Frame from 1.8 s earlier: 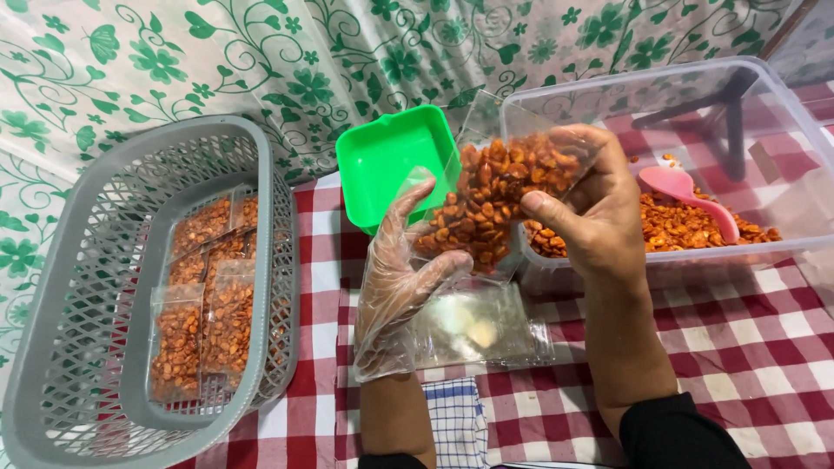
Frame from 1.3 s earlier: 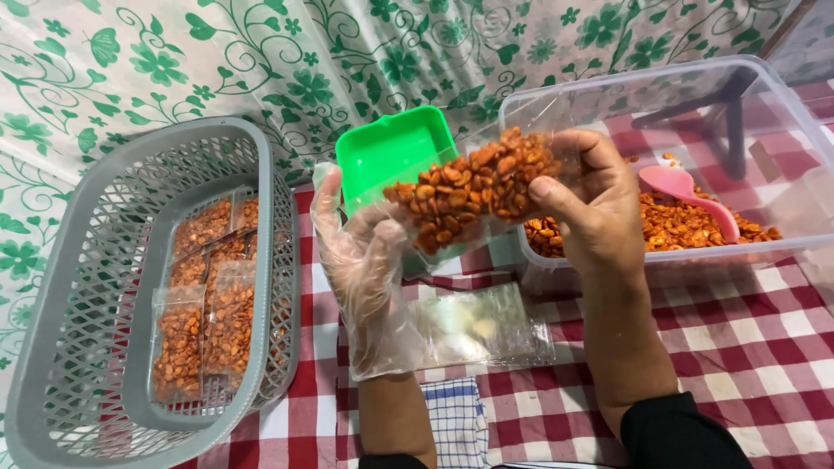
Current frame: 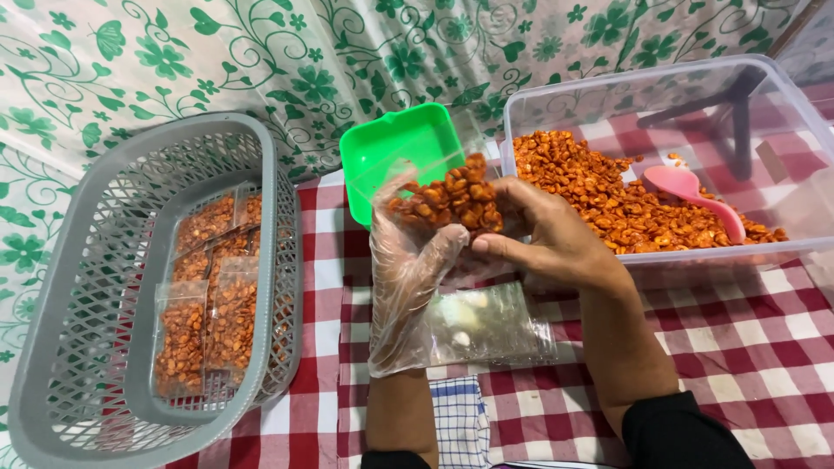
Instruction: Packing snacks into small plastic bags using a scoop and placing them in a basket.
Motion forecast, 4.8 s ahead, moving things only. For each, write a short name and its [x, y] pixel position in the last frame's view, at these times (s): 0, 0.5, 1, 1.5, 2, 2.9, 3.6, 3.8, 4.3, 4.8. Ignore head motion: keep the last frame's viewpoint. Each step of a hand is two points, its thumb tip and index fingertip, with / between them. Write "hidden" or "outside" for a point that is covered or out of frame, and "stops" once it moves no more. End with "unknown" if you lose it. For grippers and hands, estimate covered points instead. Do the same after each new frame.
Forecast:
small clear plastic snack bag: [447, 203] [464, 209] [469, 227] [480, 223] [487, 219] [239, 335] [177, 361] [206, 365] [210, 373] [210, 373]
left hand: [461, 234]/[411, 169] [477, 236]/[425, 172] [442, 227]/[438, 211] [413, 240]/[391, 145] [315, 122]/[331, 88] [244, 352]/[211, 331] [139, 389]/[131, 382] [146, 397]/[136, 383] [136, 391]/[120, 364] [425, 354]/[421, 313]
right hand: [475, 246]/[468, 199] [483, 232]/[481, 195] [485, 232]/[485, 208] [509, 217]/[500, 202] [514, 211]/[500, 190] [286, 321]/[276, 303] [148, 336]/[140, 339] [180, 346]/[179, 350] [265, 326]/[255, 325] [494, 370]/[457, 303]

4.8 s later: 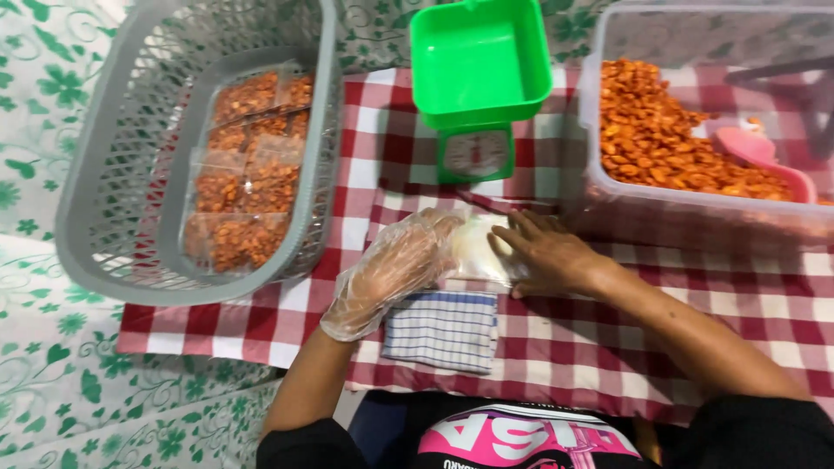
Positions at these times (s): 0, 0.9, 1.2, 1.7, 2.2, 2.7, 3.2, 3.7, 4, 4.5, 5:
small clear plastic snack bag: hidden [506, 250] [504, 244] [556, 240] [595, 220] [671, 186] [668, 172] [681, 168] [684, 159] [681, 167] [665, 171]
left hand: [454, 267]/[456, 227] [427, 257]/[400, 203] [531, 304]/[559, 250] [588, 306]/[556, 173] [635, 278]/[617, 169] [644, 218]/[694, 108] [635, 244]/[677, 111] [610, 244]/[649, 113] [611, 253]/[638, 124] [608, 245]/[636, 129] [634, 268]/[641, 114]
right hand: [513, 299]/[489, 230] [516, 234]/[514, 229] [511, 224]/[505, 233] [609, 217]/[586, 158] [631, 210]/[622, 163] [709, 172]/[685, 162] [716, 188]/[708, 190] [758, 158]/[752, 157] [766, 153]/[757, 154] [766, 162]/[757, 156] [710, 180]/[704, 184]

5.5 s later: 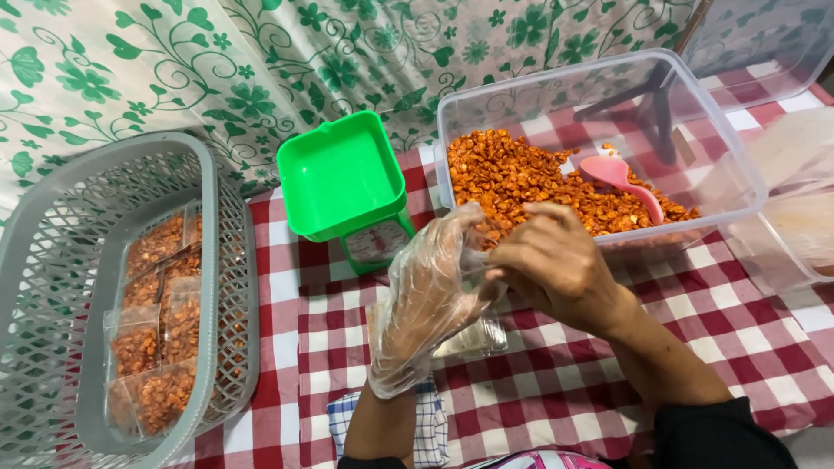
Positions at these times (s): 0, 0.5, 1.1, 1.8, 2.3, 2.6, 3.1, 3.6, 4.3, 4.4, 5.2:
pink plastic scoop: [619, 179] [612, 172] [601, 173] [580, 149] [577, 142] [571, 147] [528, 212] [589, 145] [616, 180] [620, 178] [590, 171]
left hand: [506, 276]/[480, 213] [493, 257]/[468, 188] [490, 270]/[460, 189] [493, 272]/[461, 192] [492, 263]/[456, 194] [493, 261]/[457, 193] [496, 258]/[450, 187] [501, 255]/[457, 187] stops
right hand: [487, 275]/[493, 264] [614, 175]/[623, 159] [649, 202]/[638, 181] [624, 156]/[613, 161] [636, 156]/[621, 137] [663, 174]/[641, 145] [641, 233]/[601, 210] [652, 165]/[673, 154] [640, 181]/[652, 176] [652, 160]/[668, 183] [635, 172]/[640, 174]

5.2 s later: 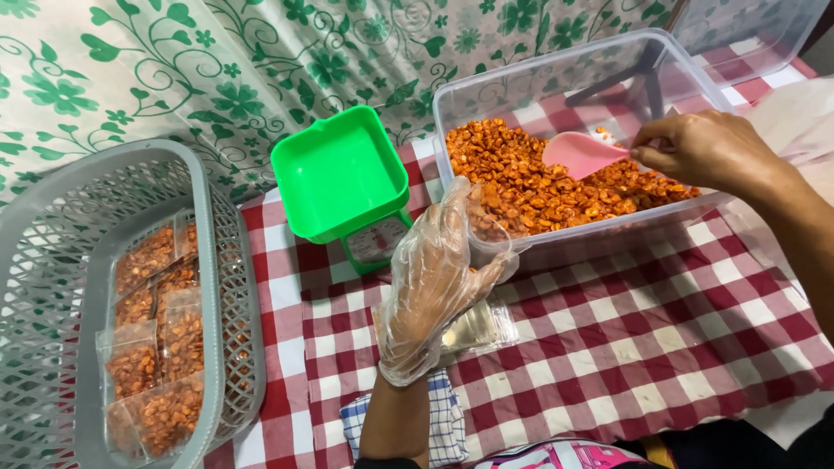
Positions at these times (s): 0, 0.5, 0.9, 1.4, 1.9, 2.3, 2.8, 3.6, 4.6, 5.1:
pink plastic scoop: [589, 155] [574, 164] [593, 137] [544, 199] [555, 186] [688, 159] [625, 142] [594, 127] [537, 196] [583, 121]
right hand: [634, 153]/[638, 155] [625, 167]/[623, 162] [666, 143]/[661, 137] [627, 214]/[623, 203] [636, 237]/[638, 216] [744, 146]/[764, 176] [660, 112]/[669, 141] [642, 125]/[648, 121] [609, 205]/[613, 196] [640, 120]/[673, 153]

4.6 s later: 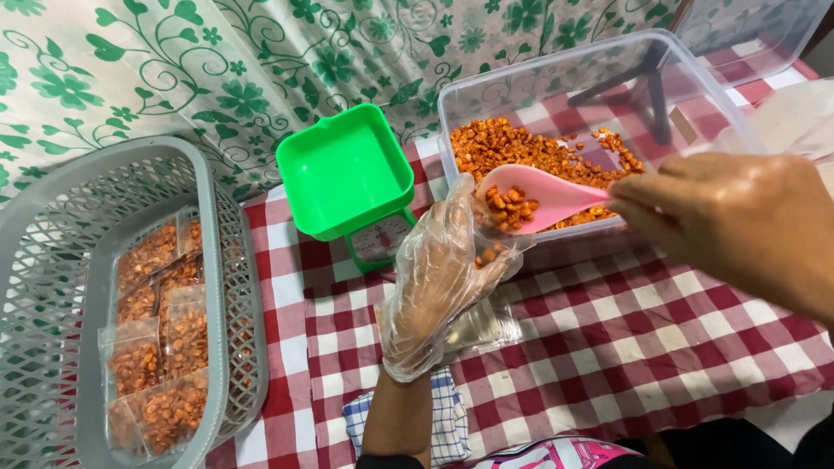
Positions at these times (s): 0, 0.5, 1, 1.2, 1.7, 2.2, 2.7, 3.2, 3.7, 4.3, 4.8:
pink plastic scoop: [545, 198] [591, 123] [593, 145] [584, 139] [573, 127] [583, 140] [549, 195] [546, 191] [632, 130] [574, 135] [581, 123]
right hand: [618, 207]/[621, 198] [649, 123]/[681, 155] [622, 127]/[633, 149] [608, 127]/[631, 149] [617, 127]/[612, 125] [673, 142]/[654, 134] [640, 205]/[621, 186] [641, 231]/[622, 188] [683, 117]/[680, 143] [601, 127]/[607, 142] [635, 124]/[628, 118]

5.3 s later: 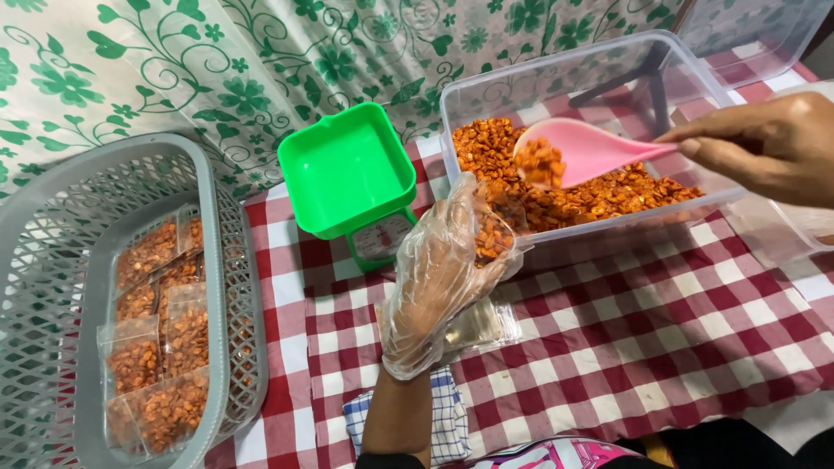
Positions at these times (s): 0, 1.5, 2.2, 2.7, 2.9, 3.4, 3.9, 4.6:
small clear plastic snack bag: [493, 238] [432, 253] [476, 231] [477, 232] [477, 231] [477, 229] [480, 232] [471, 225]
pink plastic scoop: [586, 151] [621, 109] [593, 152] [584, 140] [582, 135] [584, 136] [559, 182] [537, 165]
left hand: [516, 243]/[473, 178] [407, 247]/[414, 153] [512, 250]/[483, 176] [514, 251]/[488, 181] [515, 249]/[489, 181] [513, 245]/[472, 176] [517, 235]/[469, 170] [507, 242]/[468, 167]
right hand: [684, 151]/[661, 141] [687, 107]/[692, 135] [630, 150]/[615, 151] [610, 139]/[607, 144] [627, 139]/[615, 140] [669, 154]/[641, 137] [665, 191]/[628, 172] [630, 211]/[617, 160]

